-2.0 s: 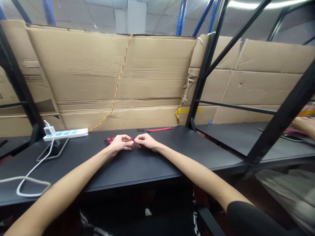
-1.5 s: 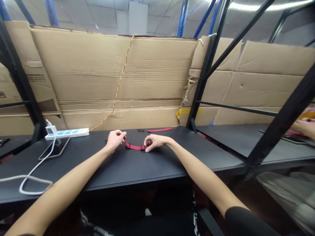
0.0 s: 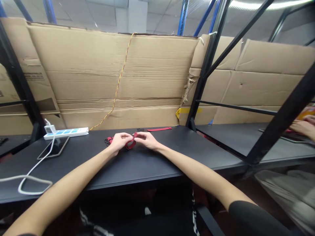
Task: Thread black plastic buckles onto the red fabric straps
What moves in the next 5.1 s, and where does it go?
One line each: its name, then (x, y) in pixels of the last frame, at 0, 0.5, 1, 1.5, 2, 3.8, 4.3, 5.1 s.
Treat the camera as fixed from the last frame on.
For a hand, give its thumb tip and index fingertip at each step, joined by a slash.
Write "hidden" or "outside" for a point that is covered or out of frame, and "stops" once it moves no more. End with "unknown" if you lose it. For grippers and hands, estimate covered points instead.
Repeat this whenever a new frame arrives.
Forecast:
red fabric strap with buckles: (131, 144) (133, 141) (133, 140) (134, 141) (131, 139) (124, 140) (122, 139) (109, 140)
red fabric strap: (159, 129) (159, 129) (159, 129) (159, 129) (159, 129) (148, 139) (137, 139) (145, 140)
black plastic loop buckle: (139, 130) (139, 130) (139, 130) (139, 130) (139, 130) (139, 130) (135, 136) (130, 145)
left hand: (134, 138)/(133, 139) (135, 137)/(133, 137) (135, 137)/(133, 137) (136, 137)/(132, 136) (136, 142)/(136, 136) (116, 144)/(118, 143) (113, 144)/(117, 143) (127, 145)/(132, 144)
right hand: (135, 140)/(133, 138) (136, 141)/(133, 137) (136, 142)/(132, 138) (137, 138)/(134, 139) (137, 138)/(135, 137) (139, 139)/(140, 141) (135, 134)/(135, 133) (138, 147)/(136, 145)

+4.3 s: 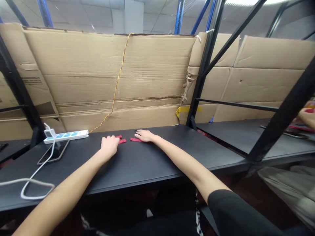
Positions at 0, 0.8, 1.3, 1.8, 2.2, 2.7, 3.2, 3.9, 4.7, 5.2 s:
red fabric strap with buckles: (122, 141) (108, 143) stops
red fabric strap: (138, 140) (146, 141) (147, 140) (149, 141) (149, 141) (149, 141) (149, 142) (145, 145) (146, 150) (143, 149)
black plastic loop buckle: (135, 137) (130, 146) (132, 144) (132, 141) (131, 142) (132, 142) (131, 140) (132, 146) (133, 152) hidden
black plastic slider buckle: hidden hidden hidden hidden hidden hidden hidden (140, 141) (142, 136) (147, 129)
left hand: (114, 146)/(117, 145) (127, 147)/(133, 146) (132, 147)/(132, 145) (134, 144)/(133, 141) (133, 142)/(132, 137) (133, 140)/(132, 140) (133, 142)/(131, 137) (132, 145)/(135, 142) (141, 157)/(140, 154) (125, 147)/(128, 149)
right hand: (135, 135)/(135, 134) (139, 149)/(136, 147) (138, 146)/(137, 144) (138, 142)/(137, 142) (137, 142)/(136, 142) (137, 142)/(136, 143) (137, 141)/(137, 142) (143, 138)/(141, 138) (141, 140)/(141, 138) (146, 132)/(147, 130)

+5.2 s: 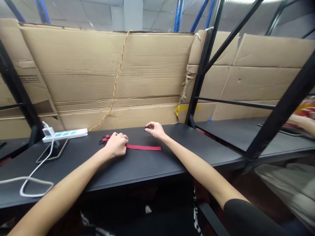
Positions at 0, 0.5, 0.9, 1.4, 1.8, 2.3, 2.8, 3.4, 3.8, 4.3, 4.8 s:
red fabric strap: (142, 147) (141, 148) (132, 153) (121, 146) (121, 144) (131, 142) (132, 141) (132, 141) (131, 140) (128, 137) (130, 137)
black plastic slider buckle: (146, 128) (144, 130) (142, 132) (139, 137) (138, 138) (136, 138) (136, 138) (134, 139) (133, 137) stops
left hand: (124, 146)/(128, 148) (134, 150)/(135, 152) (130, 147)/(129, 146) (135, 144)/(136, 144) (135, 140)/(135, 142) (135, 139)/(136, 137) (135, 136)/(135, 137) (134, 138)/(132, 140) (136, 140)/(133, 137) stops
right hand: (145, 130)/(146, 129) (143, 132)/(144, 130) (141, 134)/(141, 132) (141, 138)/(137, 135) (140, 139)/(136, 136) (139, 140)/(135, 137) (137, 139)/(135, 137) (136, 140)/(133, 137) (136, 141)/(133, 134) (137, 138)/(136, 132) (137, 138)/(136, 133)

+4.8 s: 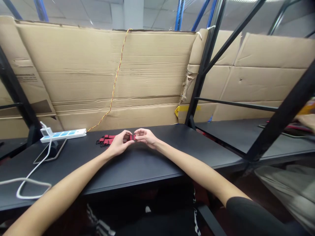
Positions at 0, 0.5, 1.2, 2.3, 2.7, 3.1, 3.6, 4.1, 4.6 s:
red fabric strap: (129, 138) (128, 139) (136, 140) (138, 147) (139, 144) (144, 139) (139, 141) stops
black plastic loop buckle: hidden hidden hidden (125, 146) (127, 146) (130, 141) stops
black plastic slider buckle: (133, 137) (133, 137) (148, 136) (155, 139) (155, 139) hidden hidden hidden hidden
left hand: (134, 141)/(133, 137) (136, 143)/(133, 138) (128, 139)/(129, 142) (124, 147)/(124, 147) (128, 148)/(130, 148) (133, 143)/(129, 142) (132, 141)/(130, 139) stops
right hand: (136, 139)/(135, 134) (136, 140)/(135, 134) (145, 135)/(141, 133) (135, 150)/(135, 146) (135, 148)/(132, 148) (137, 138)/(136, 139) (134, 142)/(135, 143) stops

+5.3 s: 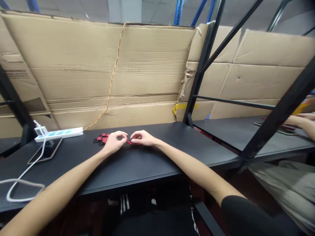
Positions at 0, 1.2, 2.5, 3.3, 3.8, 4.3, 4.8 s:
red fabric strap: (131, 142) (129, 144) (130, 140) (131, 137) (130, 143) (122, 144) (114, 144)
left hand: (125, 139)/(126, 141) (131, 139)/(131, 142) (130, 139)/(128, 139) (127, 142)/(127, 141) (127, 147)/(126, 148) unknown
right hand: (133, 142)/(131, 140) (134, 144)/(131, 137) (134, 139)/(131, 138) (140, 134)/(139, 135) (136, 142)/(135, 142) (135, 144)/(134, 144) (135, 144)/(134, 144)

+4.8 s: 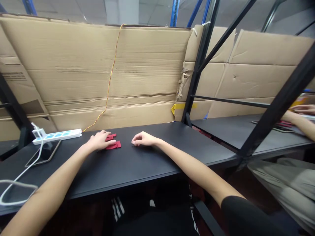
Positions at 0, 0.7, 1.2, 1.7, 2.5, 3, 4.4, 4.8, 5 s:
red fabric strap: (113, 146) (115, 139) (109, 139) (109, 139) (109, 139) (109, 139) (117, 137) (131, 142) (132, 143)
left hand: (116, 141)/(111, 134) (116, 135)/(113, 133) (130, 141)/(128, 135) (135, 146)/(132, 138) (135, 145)/(132, 138) (135, 146)/(132, 138) (113, 143)/(113, 145) (129, 143)/(129, 142) (129, 146)/(129, 142)
right hand: (133, 144)/(132, 145) (132, 141)/(130, 140) (132, 142)/(130, 135) (133, 143)/(131, 136) unknown

